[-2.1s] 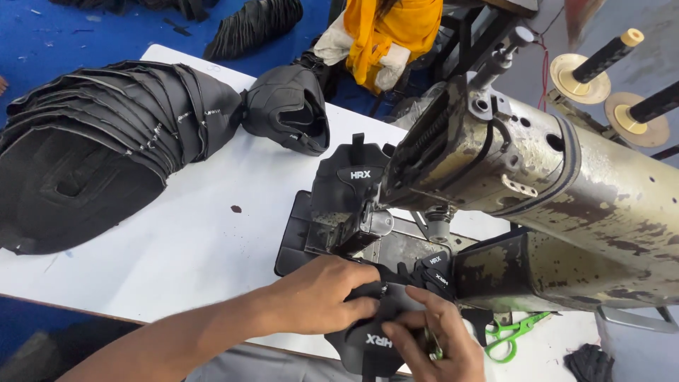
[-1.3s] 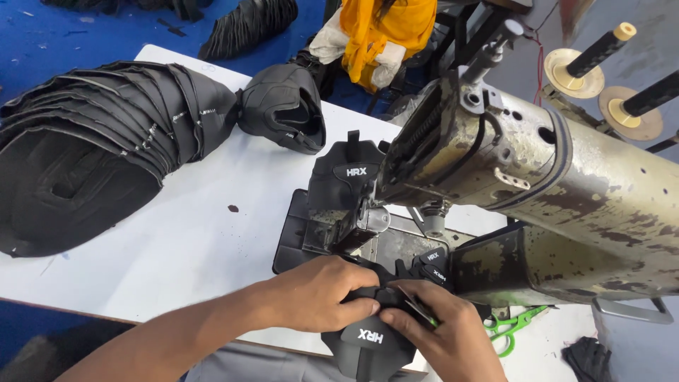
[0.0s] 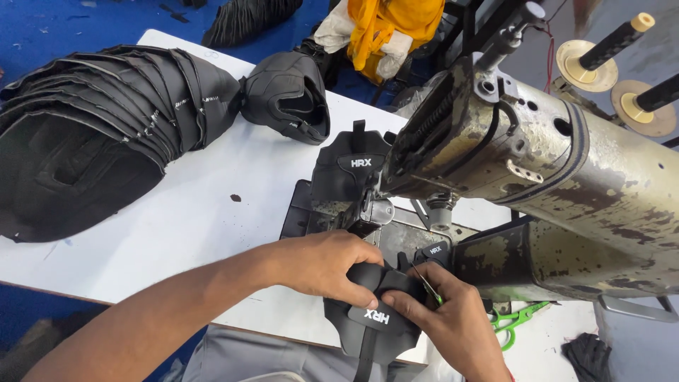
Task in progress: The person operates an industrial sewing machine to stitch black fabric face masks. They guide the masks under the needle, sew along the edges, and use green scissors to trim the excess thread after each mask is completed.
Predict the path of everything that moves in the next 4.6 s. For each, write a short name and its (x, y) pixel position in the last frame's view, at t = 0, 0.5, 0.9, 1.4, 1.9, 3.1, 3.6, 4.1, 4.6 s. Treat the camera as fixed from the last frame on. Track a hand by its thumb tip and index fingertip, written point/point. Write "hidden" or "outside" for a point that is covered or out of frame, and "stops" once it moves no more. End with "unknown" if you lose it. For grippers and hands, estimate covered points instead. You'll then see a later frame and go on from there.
black HRX fabric piece: (373, 315) (370, 318) (371, 319) (369, 311) (360, 310) (360, 230) (359, 229) (352, 223) (355, 225)
small green thread snips: (430, 289) (425, 292) (425, 293) (428, 299) (418, 295) (406, 210) (407, 210) (403, 206) (403, 217)
left hand: (370, 309)/(366, 284) (367, 313)/(364, 288) (369, 312)/(356, 296) (364, 305)/(355, 288) (362, 295)/(350, 288) (355, 208)/(344, 213) (348, 214)/(350, 208) (345, 199)/(348, 198) (356, 215)/(348, 188)
right hand: (386, 295)/(403, 286) (383, 299)/(400, 292) (382, 299)/(399, 287) (384, 314)/(409, 287) (374, 315)/(401, 286) (368, 226)/(382, 192) (367, 224)/(385, 192) (368, 216)/(382, 202) (384, 229)/(376, 205)

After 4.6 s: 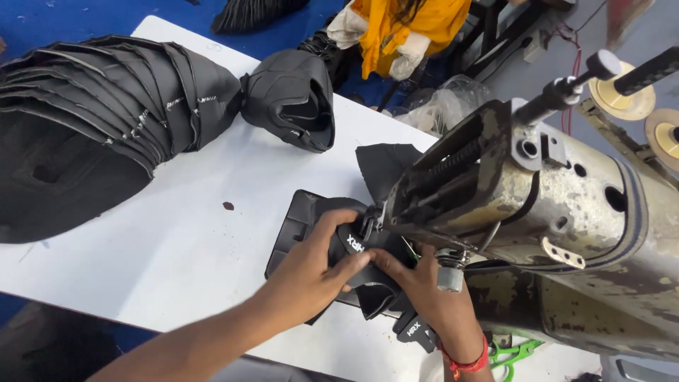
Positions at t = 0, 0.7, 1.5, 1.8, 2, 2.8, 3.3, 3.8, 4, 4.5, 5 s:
black HRX fabric piece: (361, 260) (362, 254) (357, 238) (356, 224) (353, 216) (360, 230) (363, 261) (333, 263) stops
black HRX fabric piece: (384, 168) (384, 168) (384, 168) (384, 168) (384, 168) (384, 168) (384, 168) (335, 154) (333, 144) (314, 161) (298, 116)
small green thread snips: (414, 253) (411, 260) hidden hidden hidden (416, 268) (413, 289) (410, 314) (408, 326) (377, 327) (346, 328)
left hand: (363, 256)/(356, 220) (353, 242)/(353, 198) (352, 229)/(349, 191) (349, 232)/(331, 196) (351, 243)/(329, 202) (350, 226)/(345, 197) (311, 247)/(310, 236) (344, 199)/(345, 175) (321, 200)/(301, 187) (290, 231)/(268, 224) (285, 174)/(296, 160)
right hand: (391, 264)/(385, 236) (386, 255)/(396, 242) (408, 241)/(391, 222) (410, 225)/(409, 210) (411, 244)/(407, 228) (401, 259)/(407, 244) (421, 250)/(421, 233) (442, 294)/(447, 287) (389, 314)/(416, 301) (310, 225)/(341, 228) (323, 315)/(348, 304)

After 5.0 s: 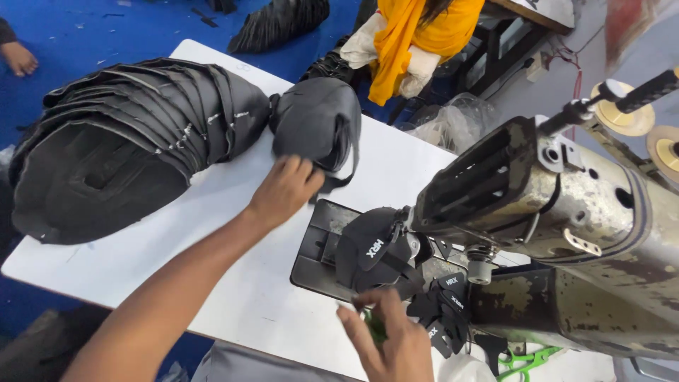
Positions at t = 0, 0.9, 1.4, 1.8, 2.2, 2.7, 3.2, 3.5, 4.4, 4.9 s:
black HRX fabric piece: (378, 250) (379, 250) (363, 245) (366, 245) (369, 246) (370, 246) (366, 243) (366, 244) (375, 249) (376, 248)
small green thread snips: (369, 320) (445, 275) (417, 265) (426, 266) (430, 269) (438, 275) (430, 264) stops
left hand: (304, 180)/(315, 168) (372, 262)/(363, 229) (371, 248)/(359, 239) (370, 254)/(363, 236) (370, 260)/(370, 234) (373, 256)/(367, 233) (367, 255)/(366, 230) (367, 255)/(366, 230) (375, 253)/(367, 232) (377, 252)/(366, 231)
right hand: (349, 308)/(370, 300) (426, 262)/(423, 247) (383, 271)/(393, 270) (399, 260)/(407, 261) (408, 259)/(404, 259) (424, 258)/(412, 257) (399, 261)/(400, 254) (402, 262)/(400, 256) (409, 261)/(405, 255) (402, 260)/(410, 243)

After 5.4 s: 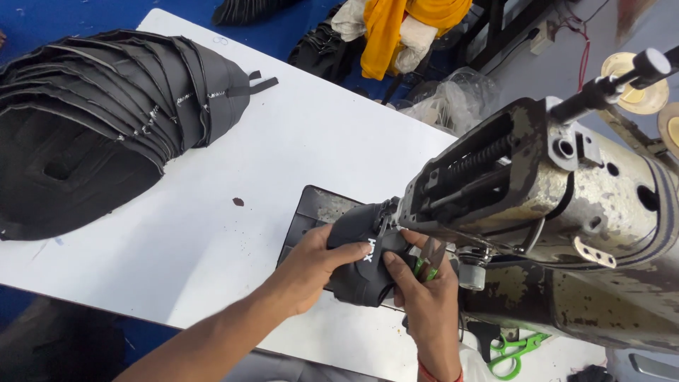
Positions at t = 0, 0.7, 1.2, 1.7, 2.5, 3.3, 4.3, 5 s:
black HRX fabric piece: (366, 255) (361, 237) (367, 224) (370, 224) (371, 211) (356, 219) (347, 246) (345, 244)
small green thread snips: (429, 261) (418, 253) (422, 260) (382, 305) (402, 289) (419, 274) hidden hidden
left hand: (359, 241)/(365, 233) (367, 232)/(364, 223) (369, 225)/(365, 202) (367, 242)/(350, 192) (373, 231)/(359, 181) (349, 201)/(350, 226) (372, 227)/(374, 208) (372, 220)/(376, 212)
right hand: (389, 256)/(399, 236) (387, 237)/(393, 233) (398, 246)/(408, 243) (358, 283)/(379, 256) (382, 265)/(396, 242) (392, 259)/(395, 235) (395, 288)/(388, 248) (392, 282)/(388, 249)

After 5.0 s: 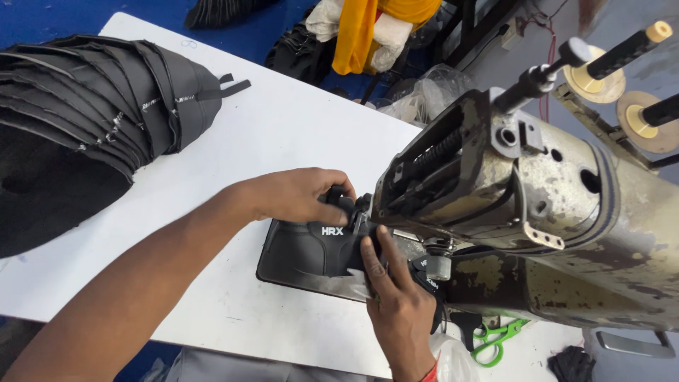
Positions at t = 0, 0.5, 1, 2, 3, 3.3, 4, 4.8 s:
black HRX fabric piece: (324, 240) (323, 235) (331, 238) (338, 208) (347, 188) stops
black HRX fabric piece: hidden hidden hidden hidden hidden hidden (120, 273) outside
small green thread snips: hidden hidden hidden hidden hidden hidden (442, 312) outside
small black HRX logo patch: hidden hidden hidden hidden hidden hidden (402, 289) (420, 319)
left hand: (348, 213)/(353, 205) (342, 229)/(349, 199) (336, 242)/(342, 202) (355, 199)/(380, 176) (316, 137)/(319, 117) (24, 139)/outside (83, 258)/(48, 198) outside/(313, 374)
right hand: (371, 274)/(365, 241) (381, 261)/(373, 236) (379, 252)/(371, 229) (387, 245)/(381, 228) (423, 263)/(433, 264) (438, 263)/(439, 265) (413, 306)/(421, 292) outside

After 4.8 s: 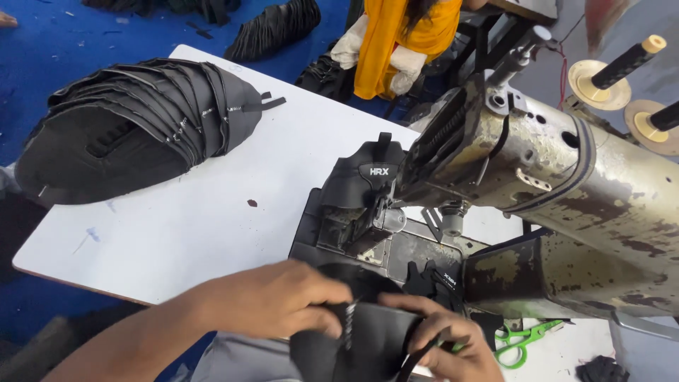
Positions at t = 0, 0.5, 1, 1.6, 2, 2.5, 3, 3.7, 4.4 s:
black HRX fabric piece: (355, 334) (374, 320) (381, 333) (382, 333) (376, 322) (374, 324) (371, 320) (366, 322) (365, 267)
small green thread snips: (454, 344) (480, 341) (430, 351) (431, 343) (440, 307) (436, 303) (431, 301) (430, 304) (419, 255)
small black HRX logo patch: (428, 297) (441, 313) (384, 327) (382, 327) (379, 311) (376, 315) (372, 313) (368, 316) (361, 260)
left hand: (338, 326)/(336, 315) (369, 329)/(363, 292) (369, 313)/(376, 298) (379, 314)/(375, 301) (379, 299)/(370, 288) (376, 301)/(367, 293) (375, 297)/(364, 289) (365, 303)/(356, 297) (359, 241)/(355, 242)
right hand: (419, 346)/(423, 344) (436, 335)/(438, 332) (393, 339)/(400, 334) (393, 334)/(397, 332) (398, 306)/(410, 267) (386, 315)/(407, 292) (384, 313)/(406, 290) (378, 317)/(406, 299) (380, 270)/(406, 244)

